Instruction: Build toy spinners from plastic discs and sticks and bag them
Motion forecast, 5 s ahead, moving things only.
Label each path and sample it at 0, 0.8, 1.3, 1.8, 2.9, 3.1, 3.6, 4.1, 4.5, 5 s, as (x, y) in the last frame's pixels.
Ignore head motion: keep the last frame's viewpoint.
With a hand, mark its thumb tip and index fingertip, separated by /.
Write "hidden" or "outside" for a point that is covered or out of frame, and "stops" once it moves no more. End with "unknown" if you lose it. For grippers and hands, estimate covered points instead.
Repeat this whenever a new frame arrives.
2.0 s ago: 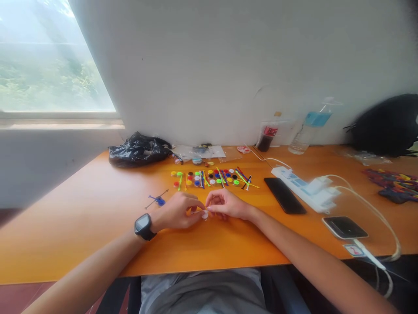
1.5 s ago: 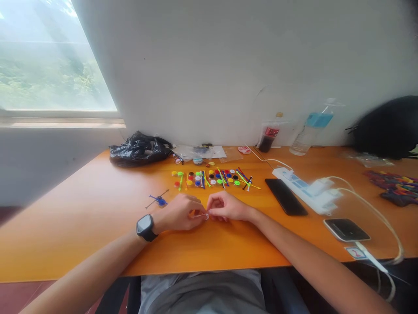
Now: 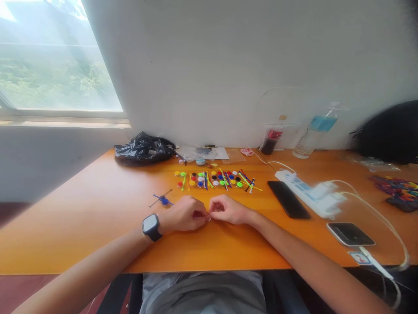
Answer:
white plastic disc: (209, 217) (209, 216) (208, 211) (207, 206) hidden hidden hidden (162, 197) (161, 200) (156, 199)
white plastic stick: hidden (209, 216) (209, 202) (208, 207) (206, 203) (202, 201) (175, 195) (166, 196) (165, 197) (160, 199)
blue toy spinner: (164, 201) (164, 201) (164, 201) (164, 201) (164, 201) (164, 201) (159, 201) (155, 202) (151, 203) (151, 203)
left hand: (208, 217)/(196, 223) (204, 216)/(211, 209) (209, 202)/(209, 195) (204, 194)/(208, 189) (204, 209)/(203, 212) (199, 211)/(203, 211) (170, 209)/(179, 204) (160, 202)/(167, 197) (163, 203)/(167, 191) (162, 201)/(166, 198)
right hand: (209, 219)/(211, 216) (215, 190)/(220, 198) (217, 186)/(217, 188) (227, 175)/(225, 192) (220, 182)/(221, 195) (219, 183)/(220, 196) (216, 187)/(219, 200) (215, 189)/(218, 202) stops

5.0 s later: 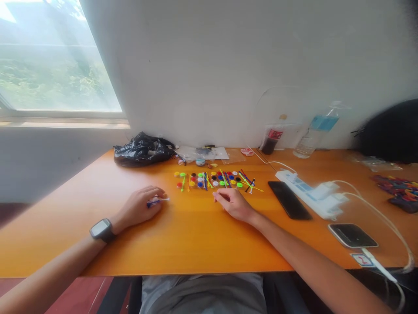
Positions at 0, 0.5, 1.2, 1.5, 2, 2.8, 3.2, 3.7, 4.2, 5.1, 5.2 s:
green plastic disc: (182, 174) (182, 174) (192, 177) (207, 213) stops
green plastic stick: (183, 184) (183, 184) (183, 184) (183, 184) (186, 181) (189, 177) (195, 185) (207, 197) (208, 199) (207, 203) (207, 204)
left hand: (161, 202)/(165, 199) (183, 176)/(184, 174) (193, 180)/(191, 179) (207, 217)/(203, 214) (186, 182)/(185, 185) (185, 180)/(183, 184) (195, 181)/(194, 185) (203, 198)/(204, 198) (203, 201)/(204, 202) (203, 205)/(204, 208) (202, 205)/(203, 208)
right hand: (214, 193)/(218, 205) (214, 194)/(218, 205) (214, 196)/(221, 206) (213, 195)/(218, 205) (214, 195)/(220, 205) (214, 195)/(221, 206) (214, 193)/(214, 192) (212, 197)/(214, 203) (212, 198)/(215, 203) (209, 205)/(211, 206) (209, 205)/(211, 207)

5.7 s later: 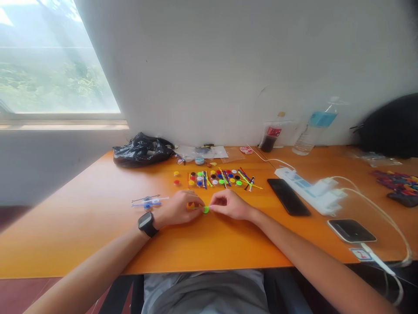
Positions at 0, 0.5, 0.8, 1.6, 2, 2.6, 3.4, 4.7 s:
left hand: (201, 209)/(204, 211) (206, 210)/(205, 211) (206, 210)/(206, 212) (204, 211)/(205, 215) (207, 208)/(207, 203) (191, 182)/(194, 185) (180, 184)/(185, 180) (182, 185)/(180, 188)
right hand: (208, 209)/(211, 210) (209, 210)/(213, 211) (209, 210)/(213, 211) (208, 211)/(213, 213) (213, 191)/(214, 196) (220, 179)/(223, 195) (216, 183)/(220, 198) (214, 185)/(219, 199)

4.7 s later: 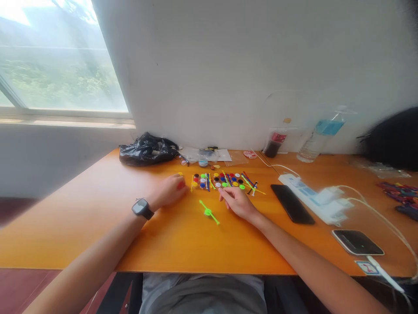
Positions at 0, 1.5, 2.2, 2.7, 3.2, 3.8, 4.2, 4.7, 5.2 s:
green plastic disc: (208, 212) (208, 212) (188, 206) (183, 203) (175, 198) stops
green plastic stick: (209, 212) (210, 212) (188, 208) (183, 204) (175, 198) stops
red plastic disc: (180, 186) (215, 193) (217, 198) (215, 205) (213, 207) (211, 210) (205, 208) (211, 209) (211, 210)
red plastic stick: hidden (216, 196) (222, 199) (219, 201) (219, 199) (219, 195) (217, 194) (215, 199) (212, 204)
left hand: (186, 187)/(183, 189) (213, 206)/(213, 197) (191, 211)/(191, 213) (186, 208)/(201, 204) (210, 211)/(211, 211) (214, 215)/(214, 210) (209, 212)/(206, 210) (215, 217)/(211, 211) (209, 206)/(209, 206)
right hand: (218, 188)/(222, 202) (218, 189)/(212, 192) (218, 195)/(217, 198) (213, 200)/(215, 205) (214, 195)/(213, 202) (218, 191)/(215, 194) (216, 193)/(218, 195) (215, 196)/(216, 195) (212, 206)/(207, 205)

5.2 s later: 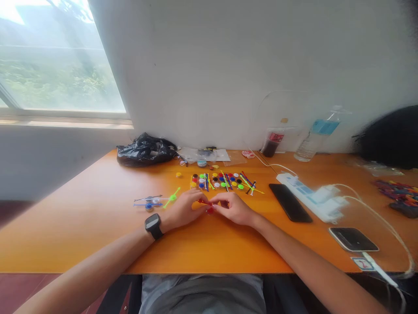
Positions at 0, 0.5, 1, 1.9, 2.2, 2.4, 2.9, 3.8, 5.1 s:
left hand: (208, 206)/(208, 206) (204, 208)/(207, 210) (208, 210)/(207, 211) (212, 212)/(209, 209) (204, 195)/(204, 188) (201, 192)/(203, 187) (199, 189)/(201, 186) (180, 178)/(183, 176) (188, 183)/(190, 184)
right hand: (211, 206)/(206, 205) (212, 207)/(210, 210) (212, 209)/(211, 212) (215, 197)/(214, 199) (220, 186)/(221, 196) (221, 185)/(222, 196) (226, 181)/(238, 196) (220, 186)/(236, 199) (219, 189)/(233, 200)

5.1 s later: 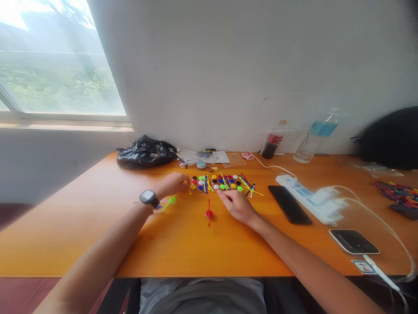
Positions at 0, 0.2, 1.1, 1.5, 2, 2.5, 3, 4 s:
red plastic disc: (209, 214) (209, 214) (209, 214) (209, 214) (209, 214) (209, 214) (209, 214) (172, 202)
red plastic stick: (209, 212) (209, 212) (209, 212) (209, 212) (209, 212) (209, 212) (209, 212) (167, 209)
yellow plastic stick: (190, 188) (190, 188) (190, 187) (191, 189) (192, 188) (185, 172) (212, 184) (217, 192)
left hand: (187, 185)/(189, 186) (188, 185)/(190, 186) (186, 183)/(187, 186) (186, 183)/(187, 187) (189, 184)/(188, 187) (185, 173)/(184, 175) (217, 187)/(215, 191) (176, 199)/(180, 197)
right hand: (218, 192)/(233, 202) (218, 192)/(232, 203) (217, 193)/(232, 203) (217, 194)/(231, 204) (217, 194)/(231, 204) (217, 195)/(229, 207) (215, 197)/(212, 185) (218, 194)/(212, 194)

